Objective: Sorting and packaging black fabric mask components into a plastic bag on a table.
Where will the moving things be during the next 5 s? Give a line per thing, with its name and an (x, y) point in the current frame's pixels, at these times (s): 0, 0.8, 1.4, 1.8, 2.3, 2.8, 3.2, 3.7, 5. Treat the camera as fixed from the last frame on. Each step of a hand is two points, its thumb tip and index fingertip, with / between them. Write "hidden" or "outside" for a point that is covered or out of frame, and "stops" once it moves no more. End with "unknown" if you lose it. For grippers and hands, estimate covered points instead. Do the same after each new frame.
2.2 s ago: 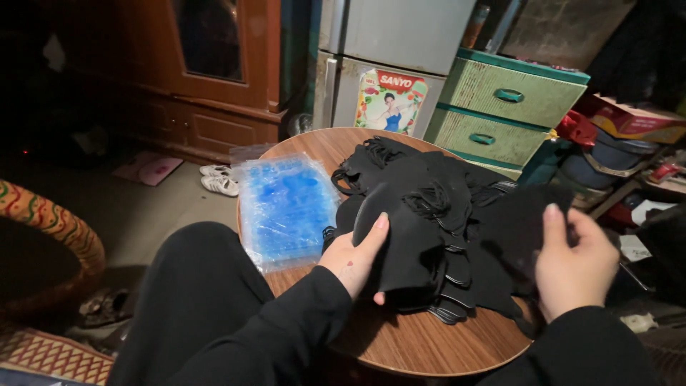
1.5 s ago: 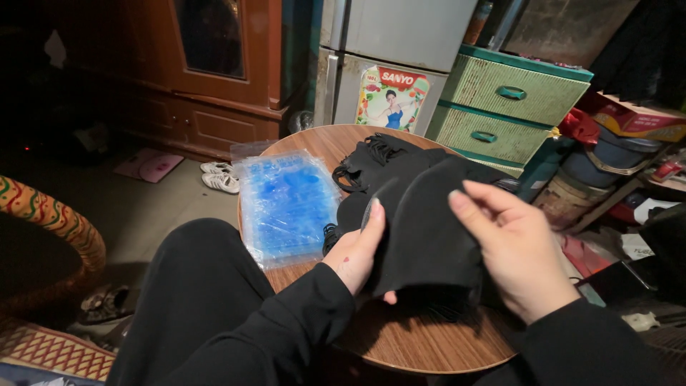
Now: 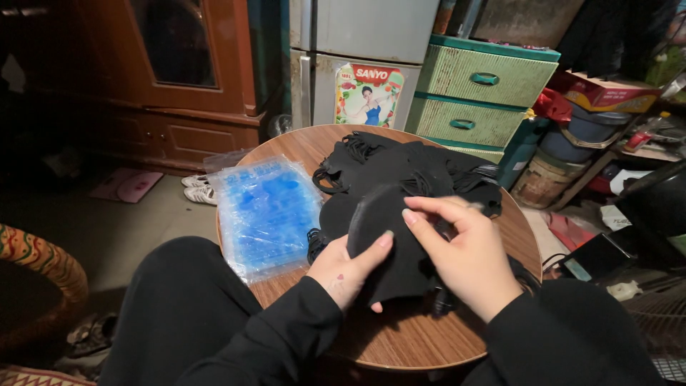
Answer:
black fabric mask: hidden hidden hidden (478, 259) (481, 254) (495, 227) (448, 203) (399, 238) hidden
left hand: (403, 237)/(396, 253) (400, 243)/(382, 285) (370, 208)/(370, 253) (378, 209)/(378, 253) (381, 215)/(377, 259) (369, 208)/(386, 252) (367, 208)/(387, 223) (362, 203)/(400, 222) (412, 252)/(398, 283)
right hand: (410, 216)/(408, 197) (368, 236)/(369, 214) (433, 233)/(437, 210) (464, 258)/(491, 233) (475, 246)/(493, 230) (513, 199)/(518, 201) (478, 178)/(486, 158) (406, 219)/(410, 204) (386, 224)/(378, 204)

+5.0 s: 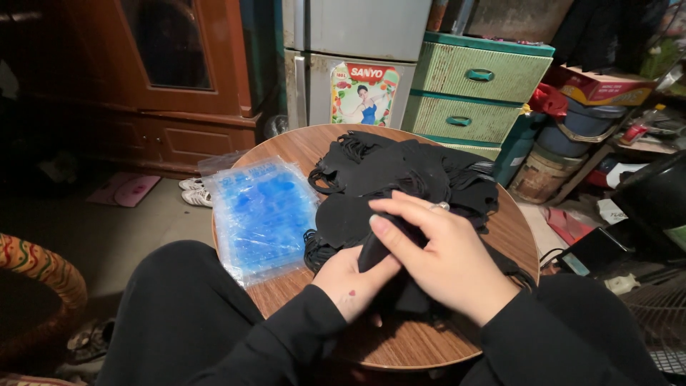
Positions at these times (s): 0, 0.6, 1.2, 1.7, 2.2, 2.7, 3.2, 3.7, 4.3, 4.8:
stack of black fabric masks: (394, 253) (395, 247) (378, 237) (378, 238) (378, 238) (379, 240) (382, 244) (391, 245) (388, 248) (393, 253)
black fabric mask: hidden hidden (476, 258) (476, 258) (476, 256) (498, 218) (397, 239) (392, 245) (390, 248) hidden
left hand: (407, 250)/(394, 282) (392, 229)/(394, 275) (370, 209)/(377, 239) (377, 209)/(382, 239) (380, 212)/(383, 240) (365, 214)/(387, 238) (373, 210)/(396, 245) (333, 201)/(399, 234) (386, 230)/(400, 258) (396, 245)/(395, 272)
right hand: (380, 223)/(373, 203) (400, 228)/(402, 192) (462, 218)/(466, 209) (460, 251)/(486, 234) (469, 243)/(483, 245) (531, 186)/(548, 188) (405, 210)/(408, 199) (401, 216)/(406, 213) (401, 219)/(404, 215) (403, 212)/(400, 187)

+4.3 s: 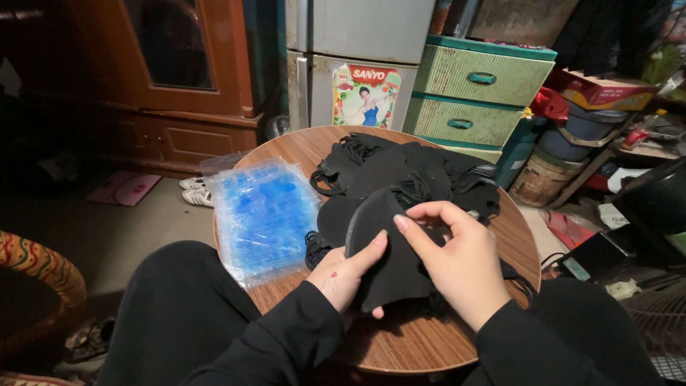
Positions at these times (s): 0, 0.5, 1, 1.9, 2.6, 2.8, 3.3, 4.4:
stack of black fabric masks: (390, 251) (395, 256) (400, 257) (409, 252) (411, 248) (413, 248) (413, 249) (418, 248)
clear plastic bag: hidden hidden hidden hidden (267, 213) (265, 213) (266, 213) (369, 180)
left hand: (389, 233)/(402, 261) (398, 247)/(396, 275) (400, 245)/(394, 271) (371, 213)/(370, 246) (259, 235)/(255, 224) (250, 241)/(252, 233) (242, 244)/(253, 245) (376, 237)/(384, 217)
right hand: (403, 222)/(406, 218) (406, 214)/(403, 190) (392, 236)/(394, 190) (424, 218)/(413, 233) (433, 215)/(420, 222) (432, 216)/(419, 222) (433, 218)/(418, 234) (447, 207)/(412, 214)

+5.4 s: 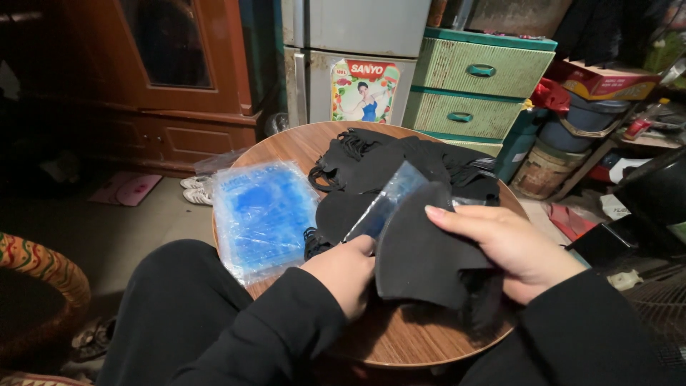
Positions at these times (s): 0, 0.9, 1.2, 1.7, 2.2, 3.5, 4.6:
stack of black fabric masks: (429, 249) (423, 243) (418, 252) (414, 257) (429, 224) (414, 253) (423, 249)
clear plastic bag: (399, 209) (406, 206) (399, 197) (395, 205) (443, 153) (363, 229) (373, 244)
left hand: (373, 286)/(395, 274) (375, 221)/(385, 233) (360, 231)/(368, 220) (345, 213)/(352, 219) (332, 189)/(343, 195) (329, 210)/(346, 183) (340, 216)/(345, 194)
right hand: (428, 212)/(418, 226) (442, 207)/(424, 214) (435, 216)/(422, 227) (429, 220)/(419, 237) (426, 205)/(434, 202) (424, 213)/(407, 230) (438, 214)/(420, 226)

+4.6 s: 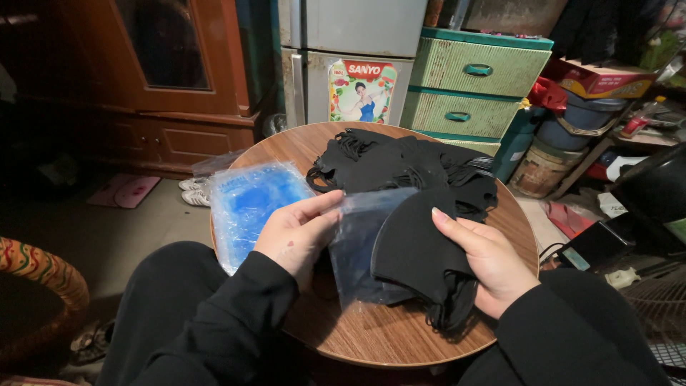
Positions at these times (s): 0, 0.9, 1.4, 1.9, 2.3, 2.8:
stack of black fabric masks: (422, 249) (418, 266) (424, 266) (427, 259) (433, 239) (406, 268)
clear plastic bag: (373, 244) (367, 252) (373, 261) (370, 237) (330, 152) (389, 203)
left hand: (339, 217)/(344, 195) (310, 200)/(317, 207) (336, 227)/(348, 218) (330, 207)/(358, 215) (293, 155)/(312, 142) (368, 225)/(388, 213)
right hand: (437, 214)/(419, 226) (423, 230)/(418, 250) (430, 230)/(418, 246) (439, 224)/(428, 242) (453, 211)/(438, 224) (409, 252)/(391, 231)

